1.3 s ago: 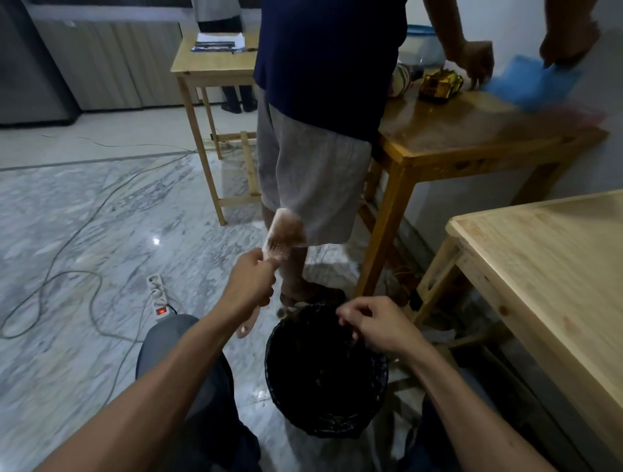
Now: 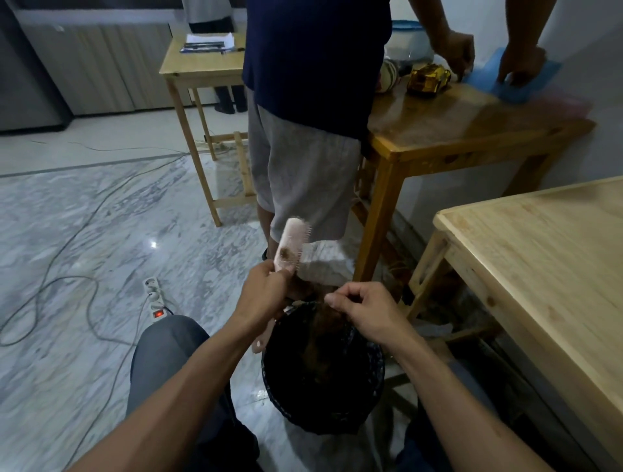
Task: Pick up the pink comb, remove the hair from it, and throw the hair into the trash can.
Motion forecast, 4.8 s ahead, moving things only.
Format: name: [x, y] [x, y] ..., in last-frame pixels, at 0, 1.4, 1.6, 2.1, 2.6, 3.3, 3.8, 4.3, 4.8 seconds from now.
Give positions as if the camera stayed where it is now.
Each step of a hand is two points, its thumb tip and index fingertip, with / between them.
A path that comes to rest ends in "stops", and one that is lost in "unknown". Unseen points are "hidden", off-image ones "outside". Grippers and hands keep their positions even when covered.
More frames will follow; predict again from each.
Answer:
pink comb: [283, 268] [299, 270] [311, 275] [295, 273] [297, 270] [291, 281] [280, 269] [295, 280] [314, 285]
clump of brown hair: [324, 338] [328, 374] stops
left hand: [290, 267]/[291, 276] [294, 270]/[300, 275] [304, 289]/[317, 281] [285, 282]/[295, 281] [290, 271]/[300, 268] [287, 285]/[288, 281] [275, 269]/[275, 272] [289, 281]/[288, 283] [304, 303]/[317, 281]
right hand: [325, 295]/[330, 307] [336, 286]/[344, 260] [323, 268]/[321, 270] [338, 270]/[337, 295] [329, 272]/[338, 260] [337, 285]/[335, 299] [352, 311]/[346, 323] [338, 289]/[340, 278] [321, 277]/[320, 281]

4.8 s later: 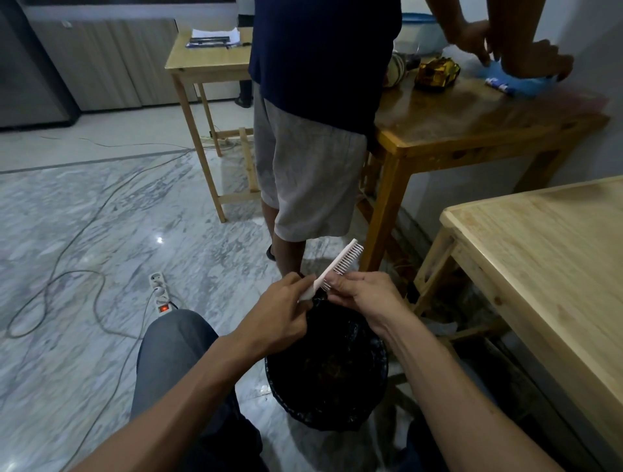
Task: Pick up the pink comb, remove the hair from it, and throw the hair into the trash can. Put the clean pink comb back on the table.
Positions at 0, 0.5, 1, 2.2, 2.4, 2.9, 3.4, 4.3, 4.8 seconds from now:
pink comb: [318, 282] [316, 281] [292, 272] [286, 278] [298, 288] [324, 261] [459, 224] outside outside
left hand: [308, 300]/[321, 278] [305, 292]/[324, 283] [277, 285]/[294, 273] [281, 277]/[276, 288] [300, 288]/[292, 289] [306, 286]/[315, 272] [446, 256]/[446, 238] outside outside
right hand: [325, 275]/[324, 278] [333, 274]/[330, 282] [337, 291]/[338, 309] [340, 271]/[337, 286] [333, 268]/[334, 261] [366, 226]/[374, 220] [507, 188]/[537, 165] outside outside

